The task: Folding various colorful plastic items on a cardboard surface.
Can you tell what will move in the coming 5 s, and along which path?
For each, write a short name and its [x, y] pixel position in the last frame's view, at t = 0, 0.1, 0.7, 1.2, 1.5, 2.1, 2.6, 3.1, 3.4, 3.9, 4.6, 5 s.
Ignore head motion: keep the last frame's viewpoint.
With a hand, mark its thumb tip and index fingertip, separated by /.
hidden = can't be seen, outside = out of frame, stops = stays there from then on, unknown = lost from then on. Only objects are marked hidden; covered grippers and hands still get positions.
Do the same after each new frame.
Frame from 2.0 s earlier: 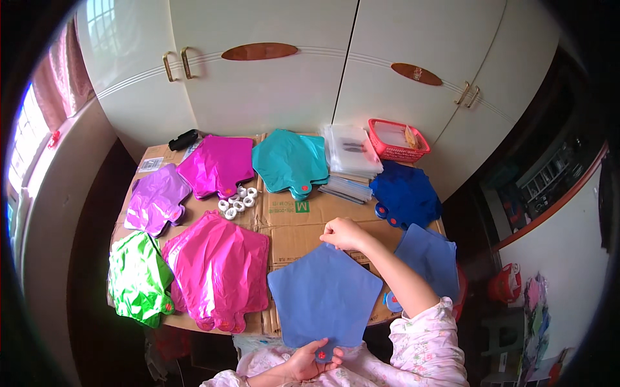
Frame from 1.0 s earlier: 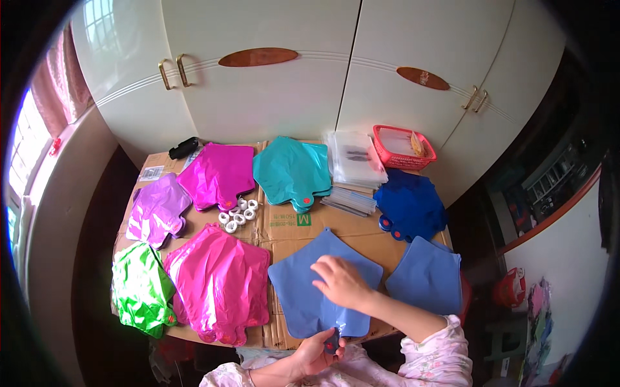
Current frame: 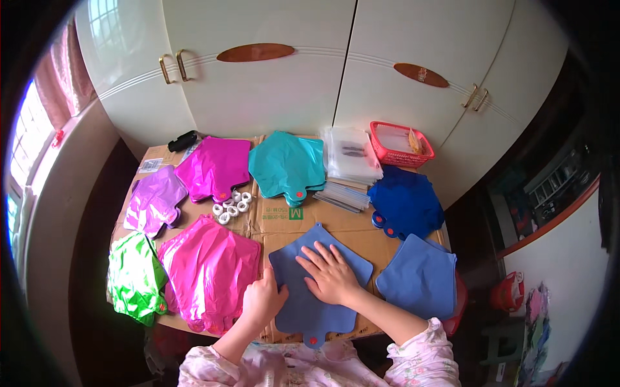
left hand: [285, 286]/[270, 279] [282, 280]/[268, 275] [303, 291]/[296, 290] [284, 285]/[273, 279] [284, 278]/[274, 279] [310, 286]/[304, 281] [312, 289]/[307, 284] [303, 296]/[306, 270] [306, 297]/[306, 266] [312, 298]/[308, 268] [307, 295]/[310, 268] [298, 269]/[300, 246]
right hand: [309, 279]/[301, 256] [308, 279]/[300, 256] [309, 282]/[301, 257] [301, 287]/[299, 257] [302, 287]/[299, 257] [310, 283]/[302, 262] [314, 268]/[320, 265] [319, 267]/[324, 266] [321, 266]/[325, 266] [322, 265]/[326, 266] [314, 292]/[316, 274] unknown

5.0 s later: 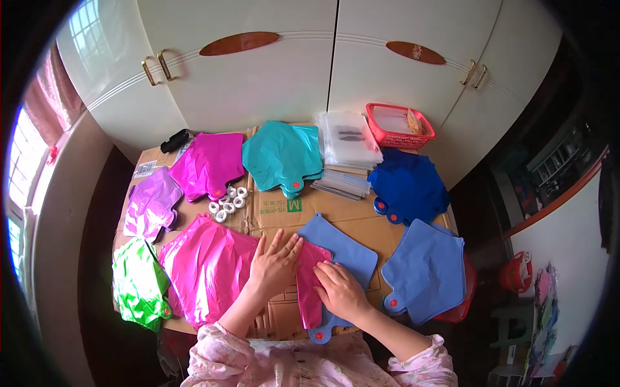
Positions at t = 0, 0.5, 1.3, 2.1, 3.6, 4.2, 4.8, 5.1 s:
left hand: [299, 263]/[300, 239] [303, 296]/[305, 256] [311, 329]/[304, 272] [300, 279]/[293, 238] [296, 282]/[294, 246] [310, 299]/[319, 264] [313, 315]/[328, 269] [310, 315]/[322, 267]

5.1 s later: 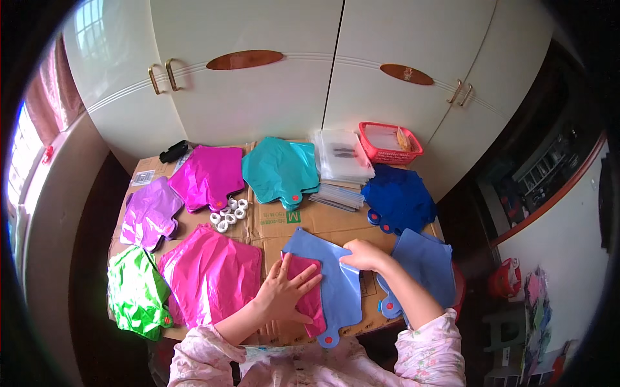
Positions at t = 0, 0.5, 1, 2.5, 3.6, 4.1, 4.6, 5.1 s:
stack of blue and pink star foil balloons: [320, 285] [317, 288] [306, 285] stops
left hand: [310, 321]/[320, 275] [307, 326]/[315, 279] [307, 324]/[304, 283] [287, 275]/[285, 269] [288, 272]/[285, 266] [288, 273]/[285, 267] [290, 273]/[287, 266] [311, 298]/[318, 276]
right hand: [340, 262]/[344, 258] [342, 289]/[362, 259] [314, 313]/[320, 289] [312, 320]/[313, 301] [312, 320]/[311, 301] stops

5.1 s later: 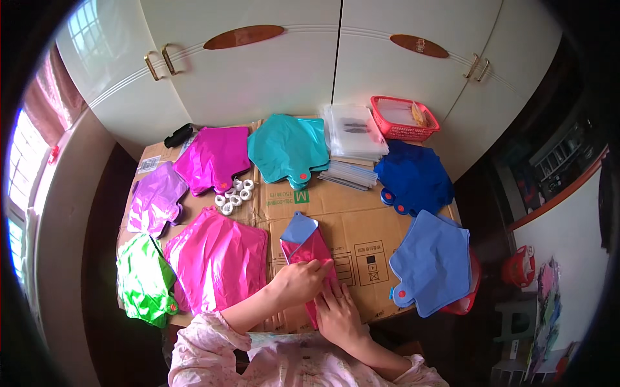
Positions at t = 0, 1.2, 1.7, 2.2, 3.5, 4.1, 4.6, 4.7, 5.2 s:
left hand: [319, 283]/[327, 260] [296, 252]/[289, 251] [294, 254]/[287, 249] [317, 278]/[325, 269] [313, 269]/[326, 249] [316, 282]/[307, 239] stops
right hand: [318, 309]/[317, 290] [318, 308]/[315, 288] [319, 310]/[316, 288] [320, 311]/[316, 290] [321, 310]/[316, 288] [327, 320]/[324, 298] [325, 247]/[319, 235] [329, 255]/[321, 238] [343, 302]/[330, 265]

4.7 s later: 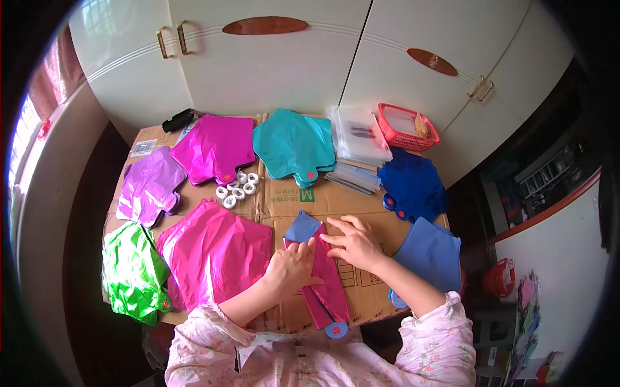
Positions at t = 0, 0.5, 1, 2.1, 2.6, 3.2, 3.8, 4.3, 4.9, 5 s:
left hand: [319, 283]/[310, 239] [319, 283]/[310, 238] [319, 283]/[310, 238] [315, 311]/[318, 280] [318, 315]/[317, 268] [317, 315]/[318, 268] [317, 313]/[313, 272] [308, 277]/[301, 263] [299, 260]/[293, 256] [299, 260]/[293, 256]
right hand: [329, 255]/[323, 237] [342, 302]/[332, 265] [342, 321]/[335, 293] [347, 271]/[360, 248] [351, 280]/[365, 268] [352, 294]/[365, 290] [327, 292]/[328, 268] [325, 295]/[323, 274] [320, 296]/[317, 277] [320, 297]/[317, 277]

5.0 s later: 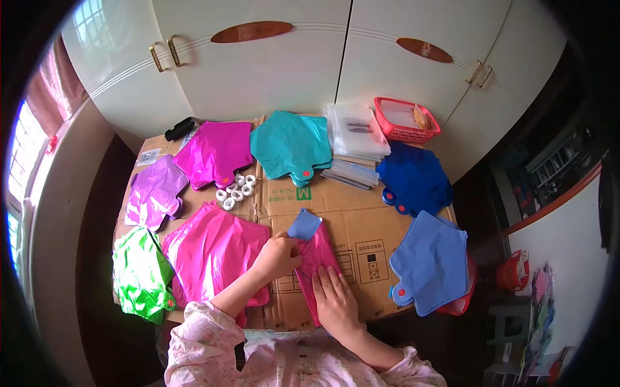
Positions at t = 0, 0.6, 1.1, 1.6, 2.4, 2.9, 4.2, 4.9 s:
left hand: [299, 258]/[293, 254] [298, 259]/[293, 254] [297, 259]/[292, 254] [297, 258]/[292, 253] [297, 256]/[293, 250] [327, 277]/[334, 262] [317, 265]/[323, 217] [319, 269]/[324, 220]
right hand: [320, 295]/[316, 275] [318, 296]/[316, 277] [318, 296]/[315, 276] [317, 298]/[316, 278] [316, 299]/[315, 277] [314, 299]/[314, 284] [331, 248]/[329, 241] [339, 301]/[332, 267]

